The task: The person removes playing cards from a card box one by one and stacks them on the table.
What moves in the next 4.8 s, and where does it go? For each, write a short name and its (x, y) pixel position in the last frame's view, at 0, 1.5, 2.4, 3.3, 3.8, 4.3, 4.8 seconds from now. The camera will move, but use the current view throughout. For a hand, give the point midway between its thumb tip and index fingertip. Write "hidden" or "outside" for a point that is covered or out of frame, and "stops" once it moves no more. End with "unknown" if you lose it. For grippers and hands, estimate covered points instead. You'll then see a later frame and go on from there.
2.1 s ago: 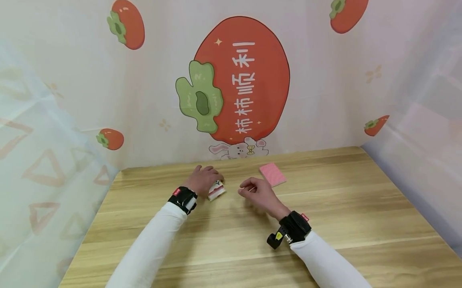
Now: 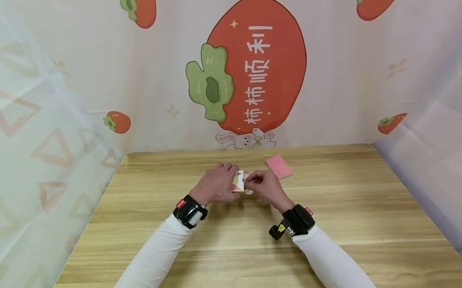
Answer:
white patterned card box: (236, 181) (240, 187) (238, 184) (234, 171) stops
pink-backed playing card: hidden hidden (249, 183) (251, 171) stops
left hand: (234, 185) (235, 191) (235, 188) (233, 175) stops
right hand: (241, 184) (244, 188) (245, 184) (254, 168) (245, 169) (244, 174) (245, 176)

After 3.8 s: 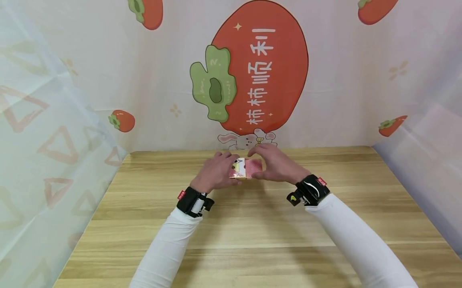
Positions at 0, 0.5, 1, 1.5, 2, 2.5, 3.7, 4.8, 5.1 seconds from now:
white patterned card box: (238, 168) (238, 169) (239, 170) (235, 169) (232, 171) (230, 173) stops
pink-backed playing card: (253, 168) (255, 170) (256, 171) (255, 172) (261, 167) (269, 160) (275, 163) stops
left hand: (236, 172) (235, 172) (236, 173) (232, 174) (226, 176) (224, 178) stops
right hand: (247, 169) (246, 174) (247, 175) (249, 176) (255, 172) (262, 164) (269, 163) stops

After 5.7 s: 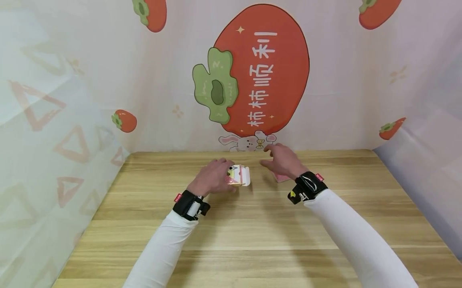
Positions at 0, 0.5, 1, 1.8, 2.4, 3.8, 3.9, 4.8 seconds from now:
left hand: (231, 179) (235, 174) (237, 173) (239, 173) (238, 172) (231, 175) stops
right hand: (260, 158) (246, 166) (245, 169) (247, 171) (247, 171) (255, 164) (254, 163) (244, 178)

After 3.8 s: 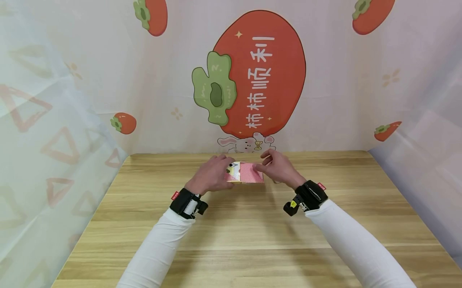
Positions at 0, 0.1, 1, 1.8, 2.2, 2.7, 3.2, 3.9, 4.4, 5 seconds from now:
pink-backed playing card: (250, 173) (251, 173) (250, 175) (258, 171) (267, 165) (274, 164) stops
right hand: (254, 164) (252, 164) (242, 178) (251, 174) (260, 167) (268, 165) stops

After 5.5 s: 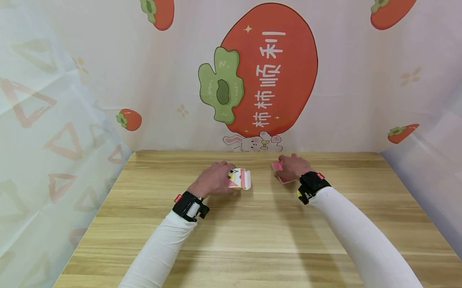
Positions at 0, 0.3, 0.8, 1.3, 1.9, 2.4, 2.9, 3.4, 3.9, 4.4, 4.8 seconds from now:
white patterned card box: (235, 178) (236, 178) (239, 176) (242, 173) (241, 169) stops
pink-backed playing card: (280, 168) (281, 169) (288, 178) stops
left hand: (232, 183) (232, 182) (236, 180) (239, 177) (238, 171) stops
right hand: (275, 168) (275, 165) (267, 164) (249, 169) (248, 170) (248, 169) (255, 166) (254, 165) (244, 173) stops

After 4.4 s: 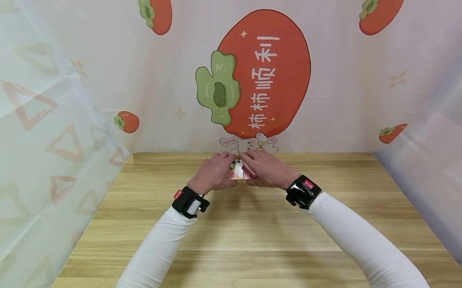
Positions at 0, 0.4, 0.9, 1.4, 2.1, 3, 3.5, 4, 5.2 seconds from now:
pink-backed playing card: (248, 171) (249, 172) (251, 171) (254, 169) (266, 164) (275, 164) (275, 164) (275, 168) (275, 169)
right hand: (239, 173) (241, 175) (243, 176) (251, 177) (261, 167) (269, 165) (270, 164) (270, 167) (270, 169)

